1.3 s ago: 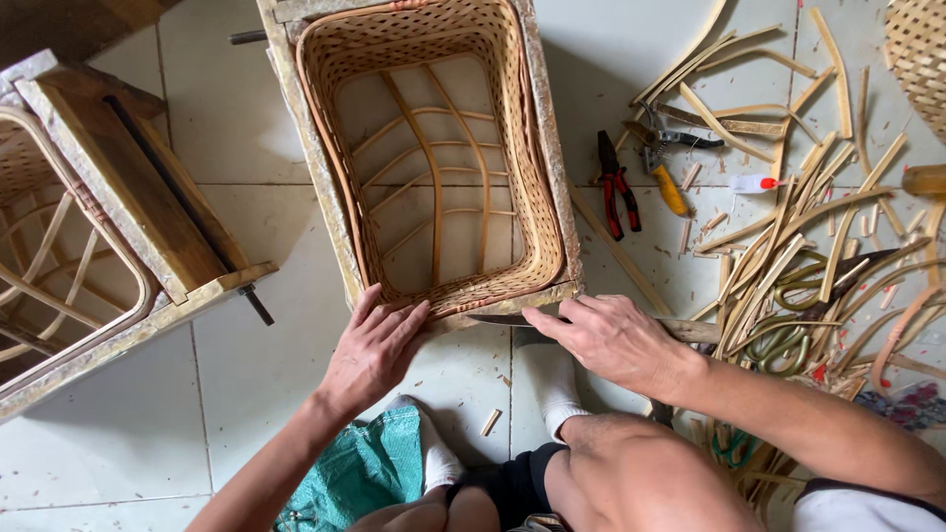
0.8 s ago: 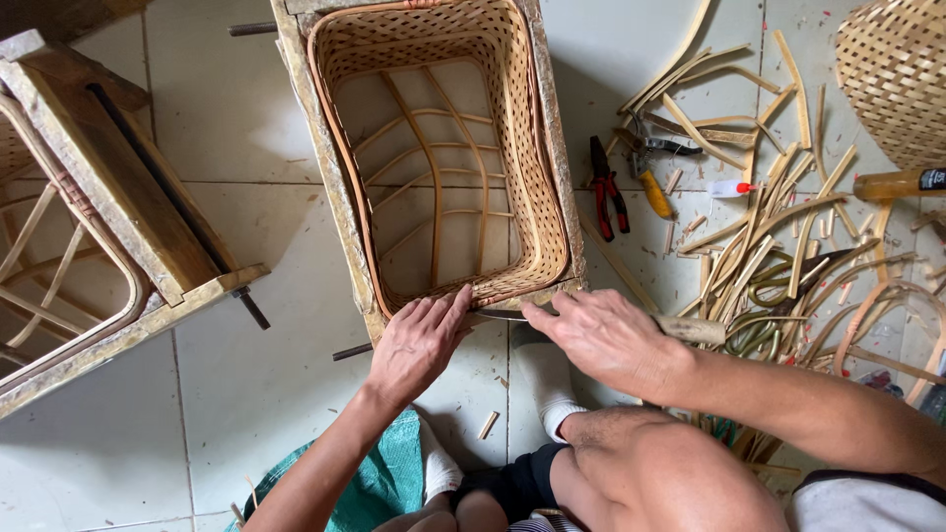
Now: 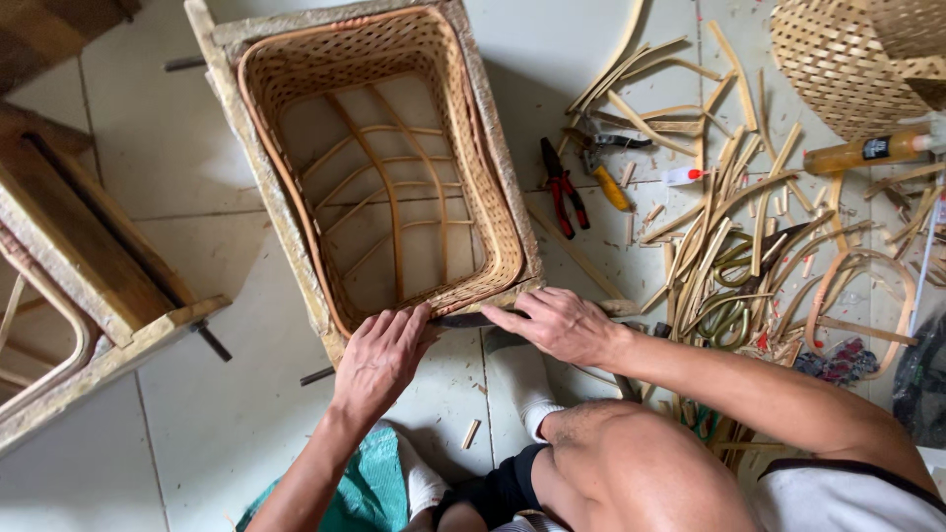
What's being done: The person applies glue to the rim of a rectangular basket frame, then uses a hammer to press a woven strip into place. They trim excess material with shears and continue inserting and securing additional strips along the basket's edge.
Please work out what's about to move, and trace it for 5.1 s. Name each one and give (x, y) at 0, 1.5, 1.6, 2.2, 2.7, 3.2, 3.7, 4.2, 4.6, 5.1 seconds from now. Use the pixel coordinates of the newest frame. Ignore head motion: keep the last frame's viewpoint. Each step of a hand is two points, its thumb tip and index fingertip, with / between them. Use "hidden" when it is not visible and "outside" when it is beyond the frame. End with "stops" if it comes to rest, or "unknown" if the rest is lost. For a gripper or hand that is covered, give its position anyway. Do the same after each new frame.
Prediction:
woven basket in wooden frame: (378, 174) (372, 190) (371, 188) (380, 202) (368, 181) (361, 177) (359, 169) (392, 180) (384, 171) (354, 210)
dark-bladed knife with wooden handle: (535, 313) (610, 238) stops
left hand: (428, 342)/(421, 302) (447, 330)/(450, 291) (447, 330)/(450, 291) (457, 342)/(460, 304) (404, 336)/(412, 299) (341, 374)/(305, 352) (364, 346)/(289, 323) (294, 278)/(245, 231) (497, 259)/(446, 193) (439, 317)/(434, 272)
right hand: (526, 322)/(483, 304) (459, 141)/(473, 135) (457, 136)/(472, 133) (465, 152)/(473, 152) (438, 148)/(481, 129) (439, 158)/(484, 127) (443, 154)/(481, 122) (471, 199)/(514, 191) (554, 136)/(569, 105) (550, 194)/(544, 176)

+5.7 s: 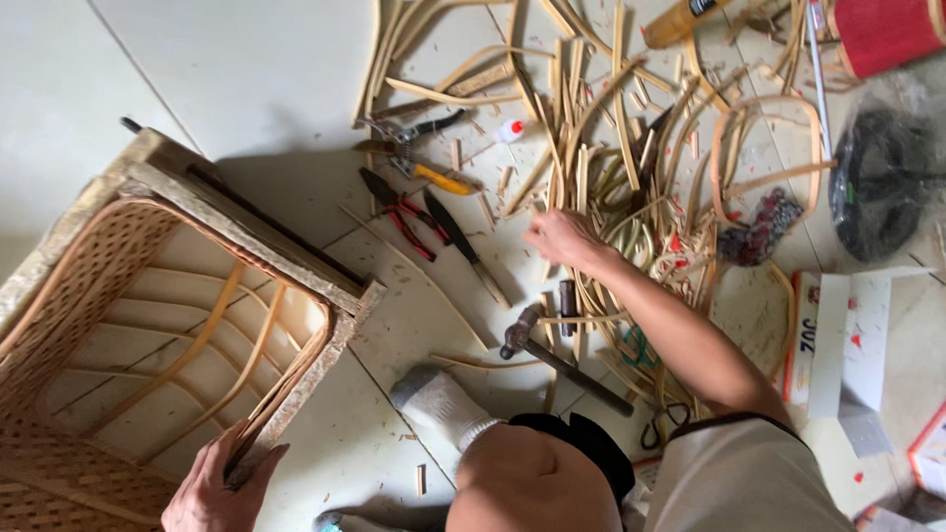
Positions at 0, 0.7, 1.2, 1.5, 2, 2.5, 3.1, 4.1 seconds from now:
woven basket in wooden frame: (155, 362) (188, 352) (120, 364) (130, 355) (127, 357) (130, 353) (132, 350) (153, 339)
teal-handled scissors: (637, 343) (645, 346) (623, 306) (537, 259) (326, 334) (289, 344) (265, 356) (225, 368)
left hand: (278, 450)/(238, 422) (276, 448)/(244, 425) (287, 414)/(227, 376) (299, 397)/(260, 370) (294, 405)/(248, 374) (297, 405)/(255, 377) (300, 406)/(252, 373) (272, 458)/(217, 458)
right hand: (530, 234)/(537, 240) (638, 328)/(645, 330) (620, 301)/(640, 299) (555, 254)/(571, 228) (397, 324)/(401, 282) (365, 325)/(370, 281) (358, 344)/(358, 290) (341, 353)/(332, 298)

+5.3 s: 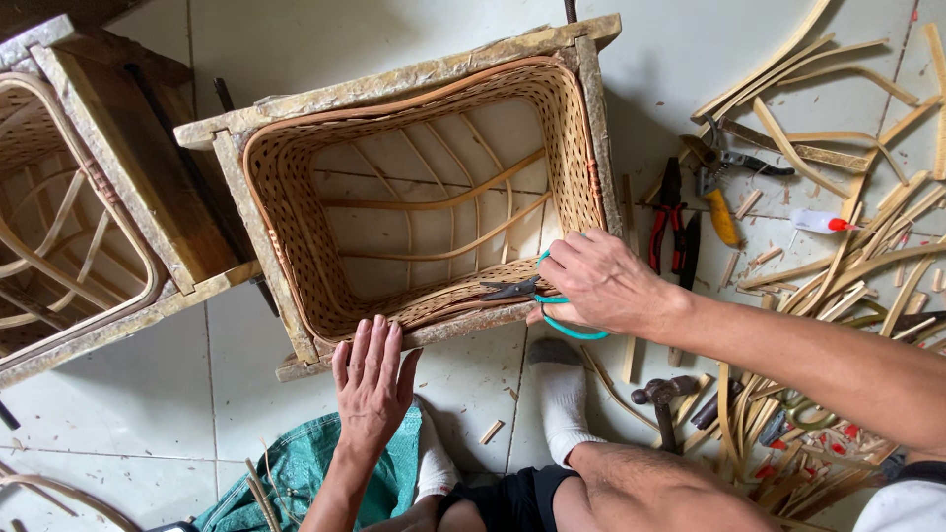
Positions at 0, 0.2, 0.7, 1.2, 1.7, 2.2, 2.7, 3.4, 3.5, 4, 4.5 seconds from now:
woven basket in wooden frame: (420, 198) (421, 199) (419, 196) (422, 198) (428, 195) (431, 194) (434, 191) (442, 192) (443, 192) stops
teal-handled scissors: (541, 294) (541, 295) (528, 295) (512, 296) (500, 300) (481, 302) (469, 301) (456, 307) (458, 308) (475, 292) (458, 310)
right hand: (534, 323)/(566, 279) (532, 325)/(567, 281) (519, 327)/(553, 279) (507, 327)/(536, 276) (493, 333)/(522, 283) (479, 336)/(503, 284) (466, 335)/(490, 281) (454, 342)/(477, 287) (456, 344)/(483, 291) (468, 330)/(489, 274) (451, 344)/(475, 290)

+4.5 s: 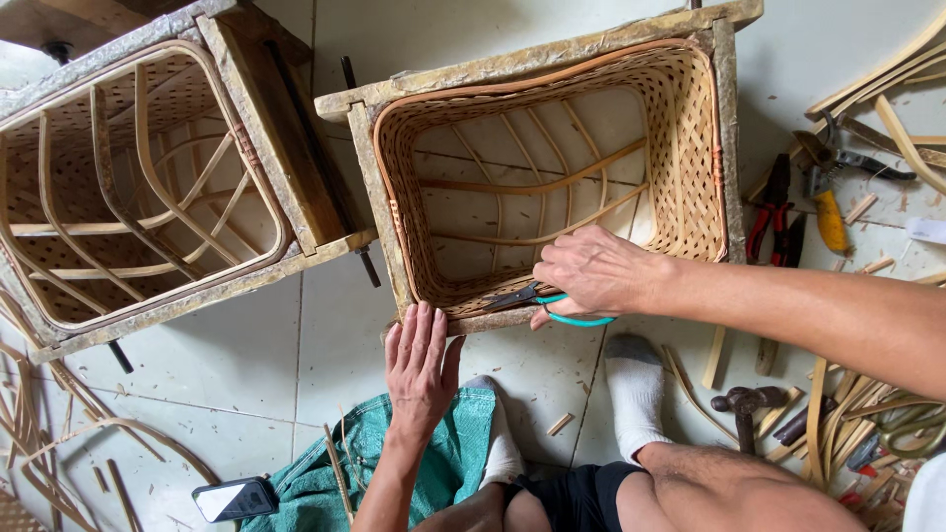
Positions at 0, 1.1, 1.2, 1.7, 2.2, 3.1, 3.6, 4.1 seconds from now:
woven basket in wooden frame: (544, 177) (543, 179) (543, 177) (545, 173) (551, 171) (554, 179) (555, 177) (540, 198)
teal-handled scissors: (547, 299) (525, 299) (528, 300) (569, 293) (535, 313) (547, 326) (540, 309) (804, 424)
left hand: (456, 340)/(438, 310) (455, 341)/(425, 310) (454, 340)/(418, 309) (454, 336)/(421, 302) (445, 323)/(419, 289) (462, 328)/(432, 289) (458, 327)/(422, 286) (422, 178)/(375, 108)
right hand: (539, 332)/(565, 280) (521, 332)/(547, 280) (520, 331)/(547, 280) (553, 323)/(590, 272) (518, 336)/(557, 288) (525, 355)/(572, 308) (527, 327)/(572, 302) (787, 417)/(812, 425)

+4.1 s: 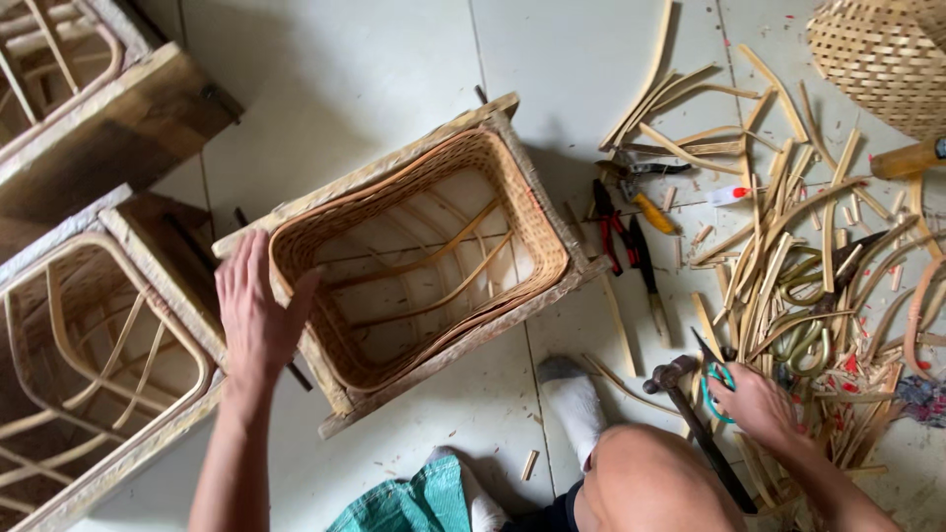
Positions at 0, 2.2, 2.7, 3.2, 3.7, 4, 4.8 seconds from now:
woven basket in wooden frame: (417, 263) (435, 237) (448, 230) stops
yellow-and-black pruning shears: (636, 185) (636, 185) (636, 185) (636, 185) (636, 185) (639, 196) (588, 305)
long pale rattan strip: hidden outside (379, 509) (246, 354) (229, 304) (367, 330) (451, 278)
left hand: (318, 278)/(261, 236) outside (376, 476)/(396, 466) (269, 376)/(262, 357) (243, 328)/(229, 321) (362, 330)/(372, 332) (488, 254)/(499, 259)
right hand: (699, 375)/(721, 374) (485, 216)/(472, 191) (438, 376)/(417, 365) (471, 341)/(451, 314) (640, 220)/(652, 178) (626, 220)/(644, 172) (586, 345)/(548, 307)

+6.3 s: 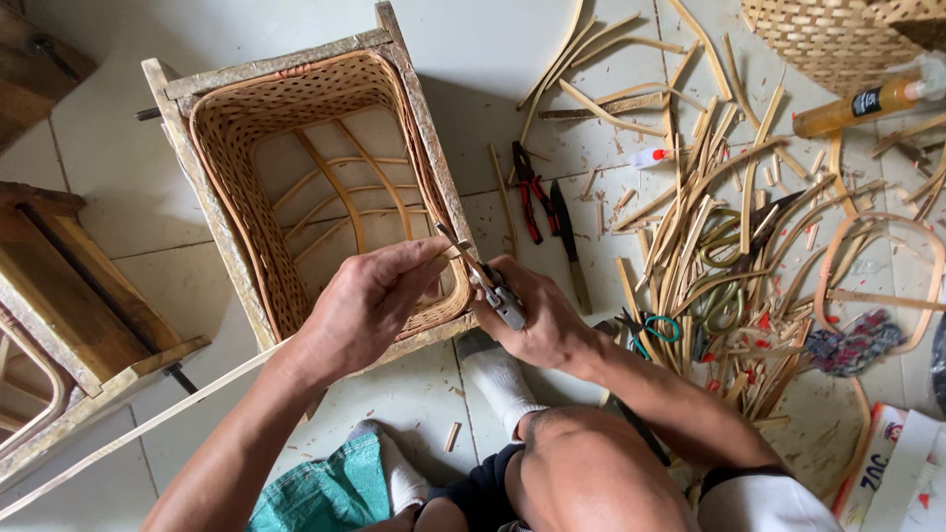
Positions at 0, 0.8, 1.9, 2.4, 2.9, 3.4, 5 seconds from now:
yellow-and-black pruning shears: (497, 293) (661, 265) (634, 260) stops
long pale rattan strip: (229, 378) (251, 321) (361, 354) (440, 505) (428, 479) (385, 327) (429, 387)
left hand: (432, 274)/(445, 241) (378, 223)/(402, 228) (22, 516)/outside (108, 415)/(92, 361) (238, 435)/(175, 410) (246, 184)/(188, 119) (352, 359)/(316, 328)
right hand: (478, 305)/(481, 280) (623, 272)/(671, 233) (528, 150)/(514, 147) (366, 171)/(355, 174) (539, 272)/(539, 220) (442, 143)/(451, 88) (421, 228)/(413, 183)

